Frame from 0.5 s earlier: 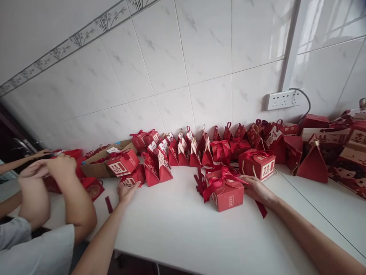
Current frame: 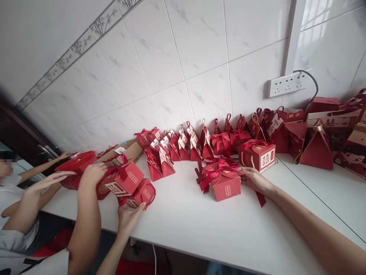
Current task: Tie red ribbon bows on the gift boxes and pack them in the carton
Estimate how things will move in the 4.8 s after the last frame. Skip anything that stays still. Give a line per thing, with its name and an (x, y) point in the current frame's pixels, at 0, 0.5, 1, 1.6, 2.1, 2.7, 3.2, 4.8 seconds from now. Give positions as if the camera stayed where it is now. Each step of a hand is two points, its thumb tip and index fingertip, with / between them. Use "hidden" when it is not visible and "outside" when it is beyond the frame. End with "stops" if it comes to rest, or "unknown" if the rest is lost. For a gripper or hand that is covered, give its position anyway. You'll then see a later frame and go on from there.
stack of two red gift boxes: (140, 166) (151, 167) (164, 167) (145, 173) (170, 169) (162, 159) (155, 159) (155, 158)
red triangular gift box with gold lettering: (154, 165) hidden hidden (161, 159) (139, 166) stops
right hand: (235, 170)/(238, 176) (234, 170)/(237, 176) (235, 171)/(238, 176) (234, 171)/(237, 175) (235, 170)/(236, 176) (234, 171)/(239, 176) (235, 169)/(238, 175) (239, 160)/(239, 178)

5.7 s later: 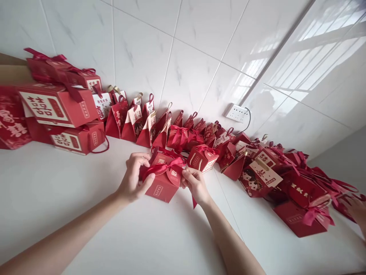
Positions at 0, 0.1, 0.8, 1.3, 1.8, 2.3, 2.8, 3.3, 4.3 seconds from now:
red gift box with petal lid: (164, 178) (163, 178) (163, 176) (163, 172) (161, 175) (167, 182) (173, 189) (173, 190) (175, 198)
red satin ribbon: (166, 166) (167, 165) (167, 159) (168, 158) (167, 161) (169, 169) (173, 175) (173, 176) (185, 159)
left hand: (151, 172)/(149, 168) (150, 165)/(148, 167) (120, 142)/(119, 146) (116, 139)/(114, 145) (141, 160)/(146, 152) (153, 168)/(153, 164) (159, 175)/(157, 172) (157, 186)/(153, 183) (182, 114)/(187, 124)
right hand: (182, 169)/(185, 181) (183, 170)/(189, 183) (227, 164)/(227, 174) (233, 167)/(236, 178) (207, 161)/(197, 166) (185, 169)/(183, 161) (188, 167)/(184, 176) unknown

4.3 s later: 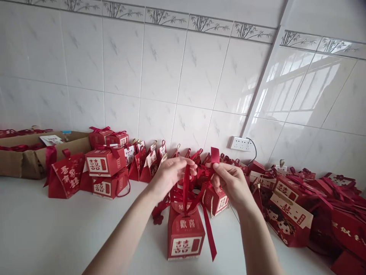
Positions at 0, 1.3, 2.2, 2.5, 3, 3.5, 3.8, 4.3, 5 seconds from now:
red satin ribbon: (190, 195) (198, 231) (196, 227) (194, 228) (193, 227) (192, 226) (191, 225) stops
left hand: (184, 162)/(189, 168) (176, 217)/(181, 202) (183, 206)/(184, 209) (183, 207)/(185, 210) (183, 210)/(185, 210) (182, 208)/(185, 210) (181, 207)/(182, 211) (182, 206)/(184, 212) (181, 200)/(181, 206)
right hand: (216, 166)/(216, 178) (197, 206)/(199, 215) (199, 209)/(202, 205) (200, 208)/(201, 206) (198, 210)/(199, 209) (199, 208)/(199, 209) (199, 207)/(194, 209) (199, 208)/(196, 211) (198, 206)/(197, 207)

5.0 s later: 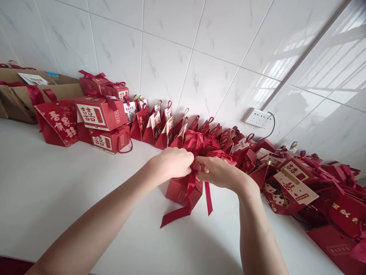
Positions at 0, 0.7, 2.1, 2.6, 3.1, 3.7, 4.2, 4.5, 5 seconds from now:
red gift box with petal lid: (184, 190) (184, 191) (172, 198) (183, 197) (191, 205) (188, 206) (184, 205) stops
red satin ribbon: (191, 187) (190, 188) (188, 154) (202, 152) (246, 144) (243, 136) (217, 134) (222, 136) (229, 141)
left hand: (185, 166)/(184, 172) (185, 171)/(184, 174) (196, 105)/(188, 117) (205, 117)/(201, 114) (244, 151)/(252, 142) (247, 147)/(236, 152) (222, 119)/(216, 129) (229, 125)/(218, 130) (236, 135)/(227, 141)
right hand: (203, 174)/(201, 174) (200, 172)/(200, 177) (229, 143)/(223, 151) (254, 128)/(252, 129) (265, 132)/(263, 135) (258, 130)/(267, 116) (221, 166)/(220, 165) (228, 146)/(232, 153) (215, 151)/(214, 145)

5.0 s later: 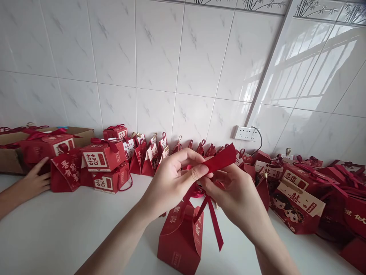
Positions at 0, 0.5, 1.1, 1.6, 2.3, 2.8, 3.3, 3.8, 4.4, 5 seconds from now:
red gift box with petal lid: (181, 239) (181, 239) (181, 239) (182, 238) (182, 242) (182, 236) (181, 243) outside outside outside
red satin ribbon: (209, 168) (209, 167) (207, 171) (198, 166) (188, 200) (186, 216) (185, 221) (186, 256) (183, 263) (184, 256)
left hand: (210, 165)/(207, 169) (208, 163)/(204, 168) (207, 164)/(204, 168) (193, 152)/(188, 157) (152, 186)/(147, 188) (137, 204)/(135, 206) (166, 212)/(166, 218) (170, 268)/outside outside (104, 251)/(98, 228)
right hand: (202, 177)/(200, 173) (204, 175)/(203, 174) (205, 180)/(199, 175) (216, 167)/(214, 170) (246, 201)/(242, 199) (270, 260)/(267, 251) (211, 235)/(208, 231) (200, 248)/(202, 268) (206, 263)/outside (209, 269)/outside

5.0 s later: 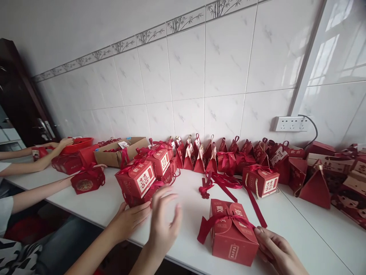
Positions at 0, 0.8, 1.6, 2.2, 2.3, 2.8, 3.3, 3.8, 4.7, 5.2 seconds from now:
red gift box with petal lid: (233, 233) (231, 230) (233, 227) (232, 231) (232, 229) (243, 243) (242, 245) (244, 248) (246, 254) (246, 255)
red satin ribbon: (229, 218) (229, 216) (233, 215) (231, 219) (231, 218) (241, 230) (240, 231) (234, 226) (230, 222) (235, 213)
red hexagonal gift box with bow and cream label: (137, 180) hidden (151, 173) stops
right hand: (250, 226)/(265, 249) (249, 227)/(257, 252) (254, 211)/(263, 235) (256, 218)/(270, 235) (257, 221)/(272, 238) (269, 237)/(273, 246) (261, 240)/(270, 251) (249, 225)/(246, 234) (238, 222)/(235, 219) (240, 226)/(242, 213)

